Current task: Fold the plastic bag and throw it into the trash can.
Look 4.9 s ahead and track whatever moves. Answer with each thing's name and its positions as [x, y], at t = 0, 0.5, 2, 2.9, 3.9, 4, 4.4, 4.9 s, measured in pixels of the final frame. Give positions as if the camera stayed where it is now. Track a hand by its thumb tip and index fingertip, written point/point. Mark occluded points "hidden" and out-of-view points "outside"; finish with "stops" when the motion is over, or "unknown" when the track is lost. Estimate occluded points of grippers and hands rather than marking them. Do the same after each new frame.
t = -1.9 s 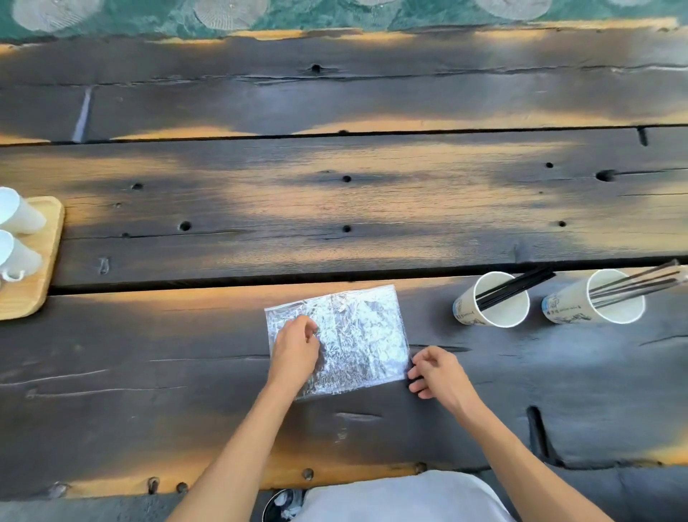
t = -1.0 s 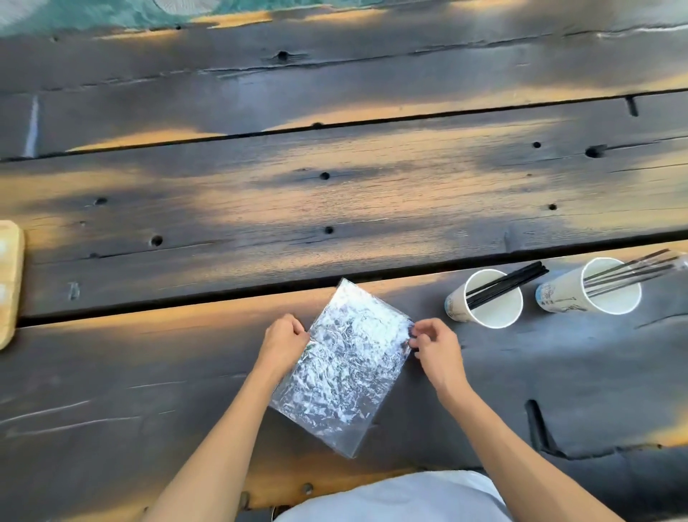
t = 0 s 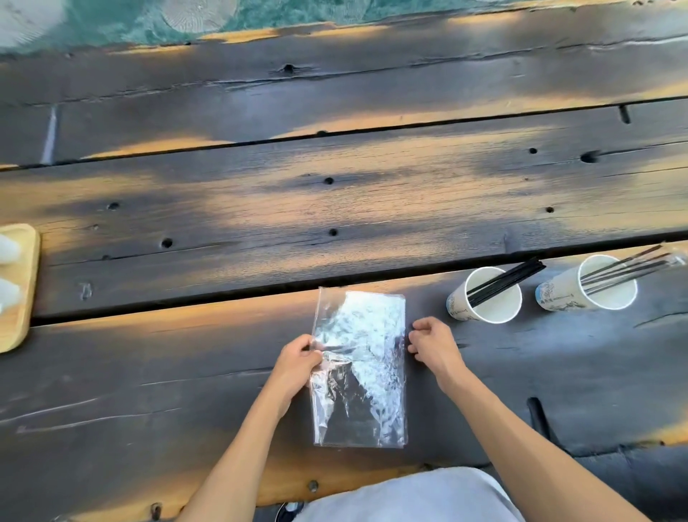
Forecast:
clear plastic bag: [360, 368] [351, 350] [349, 356] [360, 355] [337, 389] [328, 418] outside outside
left hand: [316, 354]/[319, 358] [305, 347]/[310, 342] [308, 372]/[317, 365] [323, 369]/[313, 371] [315, 432]/[324, 439] [311, 466]/[319, 470] outside outside
right hand: [413, 338]/[411, 330] [388, 305]/[386, 304] [385, 349]/[371, 343] [405, 336]/[401, 335] [377, 360]/[383, 368] [362, 378]/[368, 388] [297, 513]/[317, 508] outside

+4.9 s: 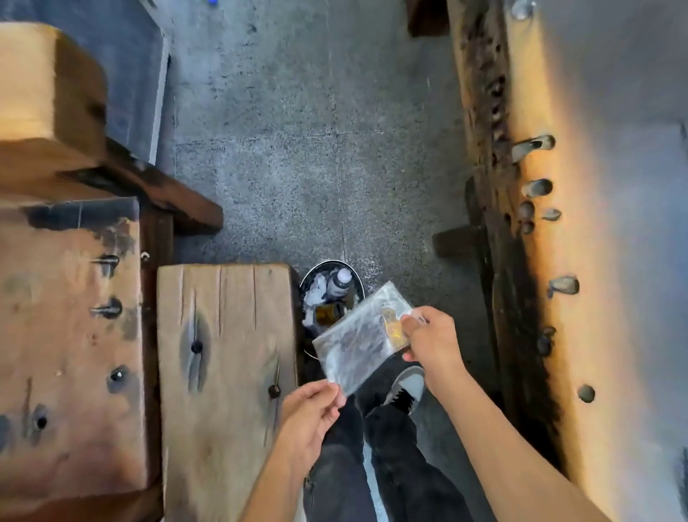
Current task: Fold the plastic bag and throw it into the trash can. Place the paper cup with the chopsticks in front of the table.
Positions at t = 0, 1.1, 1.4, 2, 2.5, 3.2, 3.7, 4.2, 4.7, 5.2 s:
clear plastic bag: [363, 337] [323, 306] hidden hidden hidden hidden hidden hidden hidden hidden
left hand: [338, 391]/[339, 389] [334, 339]/[332, 334] [378, 253]/[347, 208] unknown
right hand: [408, 317]/[410, 331] [370, 284]/[367, 279] [457, 235]/[469, 208] unknown

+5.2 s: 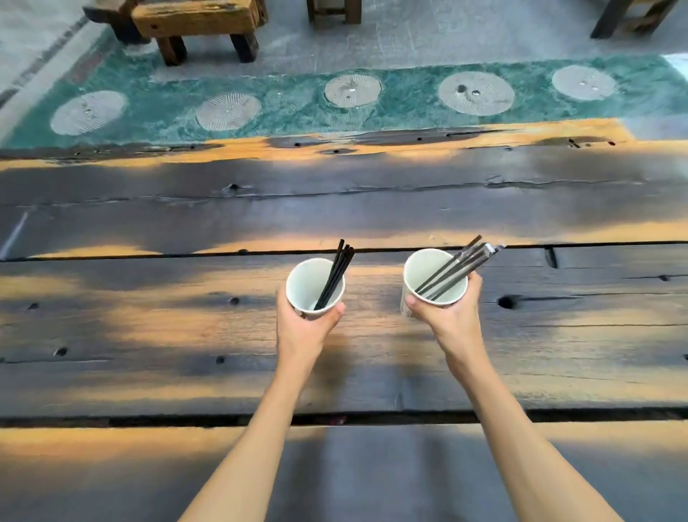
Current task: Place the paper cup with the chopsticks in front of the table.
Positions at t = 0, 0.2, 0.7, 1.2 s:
paper cup with black chopsticks: [315, 288] [318, 237] [333, 210] [331, 209]
paper cup with metal utensils: [433, 282] [421, 238] [405, 213] [404, 215]
left hand: [344, 303]/[307, 274] [342, 254]/[310, 227] [352, 217]/[324, 197] [349, 225]/[312, 200]
right hand: [403, 294]/[445, 263] [396, 242]/[430, 216] [380, 211]/[410, 191] [381, 223]/[415, 195]

